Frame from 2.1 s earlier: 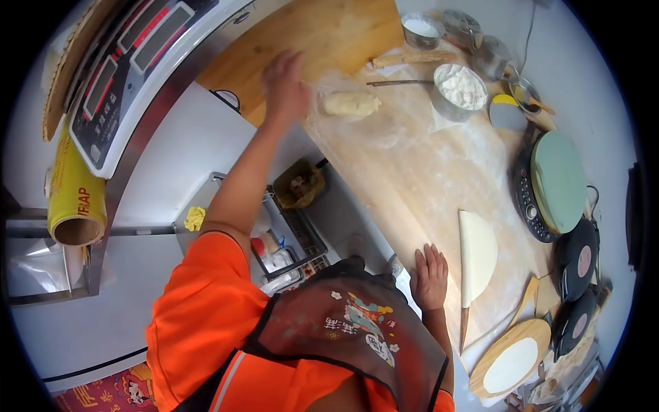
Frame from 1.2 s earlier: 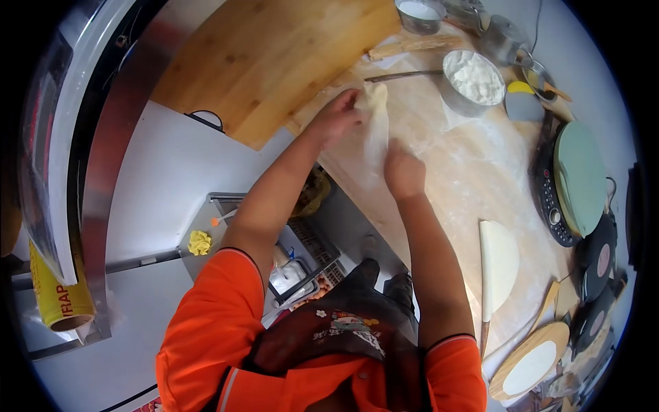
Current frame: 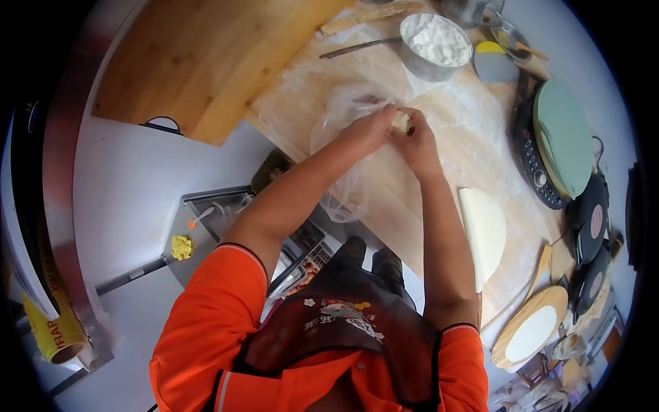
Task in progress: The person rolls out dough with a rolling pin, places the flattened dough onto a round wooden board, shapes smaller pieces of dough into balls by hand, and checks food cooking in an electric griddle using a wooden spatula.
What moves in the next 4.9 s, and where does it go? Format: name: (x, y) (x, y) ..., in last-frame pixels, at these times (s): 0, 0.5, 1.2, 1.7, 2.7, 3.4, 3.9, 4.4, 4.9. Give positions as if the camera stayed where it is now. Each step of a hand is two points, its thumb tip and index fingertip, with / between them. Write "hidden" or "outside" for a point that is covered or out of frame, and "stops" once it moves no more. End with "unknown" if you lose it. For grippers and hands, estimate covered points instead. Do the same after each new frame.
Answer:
large lump of dough: (395, 121) (377, 98) (353, 95) (331, 93) (331, 93) (331, 93) (337, 105) (342, 99) (358, 100)
clear plastic bag: (345, 154) (346, 112) (322, 103) (322, 103) (322, 103) (322, 103) (306, 111) (299, 119) (320, 137)
small dough ball: hidden (423, 149) hidden hidden hidden hidden (435, 118) stops
left hand: (396, 140)/(398, 113) (381, 105)/(376, 81) (385, 106)/(374, 92) (383, 126)/(404, 119) (387, 135)/(402, 125) (381, 136)/(395, 122) (321, 90)/(335, 80) (342, 113)/(350, 81) (361, 114)/(359, 88)
right hand: (389, 128)/(399, 112) (419, 145)/(411, 137) (404, 150)/(406, 128) (398, 159)/(408, 133) (402, 129)/(406, 104) (409, 173)/(413, 145) (375, 135)/(371, 118) (349, 111)/(351, 91) (354, 107)/(360, 89)

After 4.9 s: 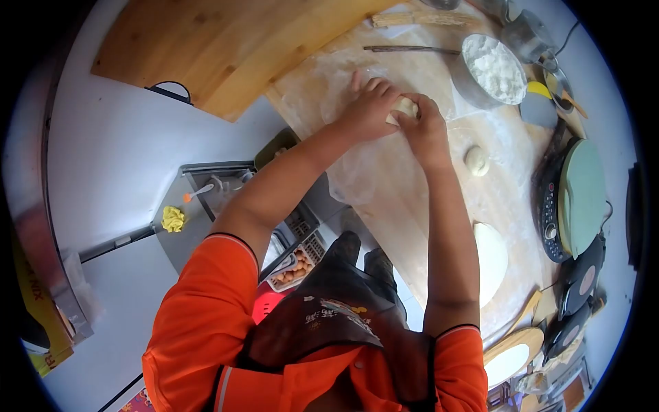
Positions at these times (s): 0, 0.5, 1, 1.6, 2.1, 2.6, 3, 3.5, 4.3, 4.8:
large lump of dough: (399, 108) (402, 109) (385, 83) (365, 71) stops
clear plastic bag: (350, 139) (354, 140) (358, 108) (355, 113) (355, 113) (355, 113) (355, 113) (352, 108) (364, 100) (366, 80)
small dough ball: (477, 161) (477, 161) (477, 161) (477, 161) (477, 161) (477, 161) (477, 161) (477, 161) (477, 161) (492, 156)
small dough ball: hidden (414, 109) (425, 161) hidden hidden hidden hidden (446, 176) stops
left hand: (398, 123)/(403, 95) (403, 124)/(406, 103) (390, 92)/(386, 57) (391, 147)/(414, 136) (393, 151)/(415, 139) (396, 149)/(417, 132) (403, 153)/(411, 136) (330, 70)/(317, 58) (354, 167)/(372, 144) (373, 122)/(394, 104)
right hand: (396, 116)/(407, 98) (404, 114)/(412, 104) (417, 164)/(414, 147) (399, 176)/(417, 145) (419, 165)/(432, 136) (419, 137)/(427, 111) (420, 152)/(431, 132) (382, 151)/(404, 129) (371, 115)/(381, 101) (469, 155)/(477, 132)

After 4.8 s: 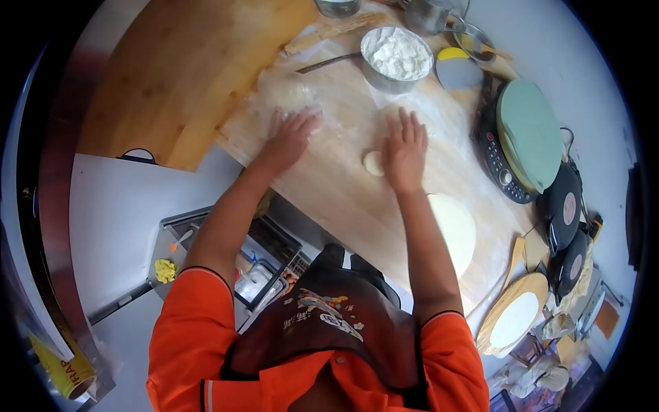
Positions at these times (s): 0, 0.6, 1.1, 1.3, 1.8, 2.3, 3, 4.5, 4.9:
small dough ball: (417, 127) (429, 121) stops
small dough ball: (375, 163) (380, 158) (361, 108) stops
left hand: (305, 139)/(318, 118) (369, 168)/(388, 155) (392, 140)/(386, 118) (339, 180)/(369, 164) (320, 306)/(315, 306) (324, 356)/(328, 356) (334, 371)/(343, 367) (284, 324)/(281, 322) (342, 260)/(334, 239)
right hand: (391, 138)/(392, 116) (428, 148)/(434, 120) (414, 215)/(422, 179) (360, 238)/(355, 198) (352, 261)/(339, 252) (350, 252)/(343, 246) (349, 212)/(344, 201) (381, 294)/(378, 278) (462, 336)/(472, 329)

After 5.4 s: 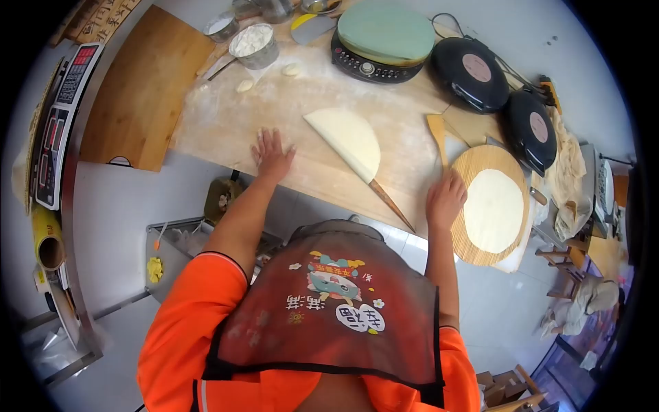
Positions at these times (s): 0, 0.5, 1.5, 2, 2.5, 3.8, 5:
wooden spatula: (440, 141) (410, 123) (435, 85) (419, 46) (414, 42) (407, 44) (426, 43)
green griddle lid: (385, 31) (385, 31) (393, 17) outside outside outside outside
round speckled flatbread: hidden hidden (384, 50) (384, 50) (384, 50) (400, 30) (378, 31)
left hand: (294, 149)/(274, 130) (293, 150)/(273, 131) (367, 9)/(368, 1) outside outside (386, 39)/(390, 30) outside
right hand: (437, 185)/(448, 171) (422, 149)/(429, 145) (440, 120)/(449, 111) (431, 59)/(433, 59) (427, 50)/(428, 50) (420, 51)/(421, 55) (426, 52)/(429, 51)

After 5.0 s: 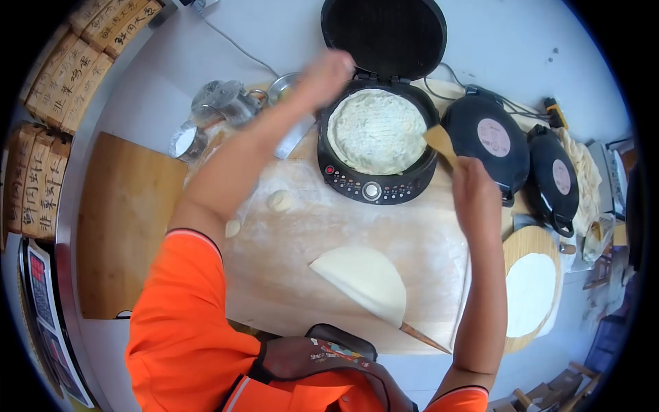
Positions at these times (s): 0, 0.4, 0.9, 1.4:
wooden spatula: (446, 149) (414, 168) (459, 255) (443, 267)
green griddle lid: (384, 33) (384, 27) (388, 80) (376, 121)
left hand: (350, 67)/(348, 63) outside (360, 65)/(362, 55) (338, 165)/(346, 145)
right hand: (451, 168)/(452, 161) (437, 188)/(437, 181) (460, 293)/(466, 279) (447, 312)/(459, 296)

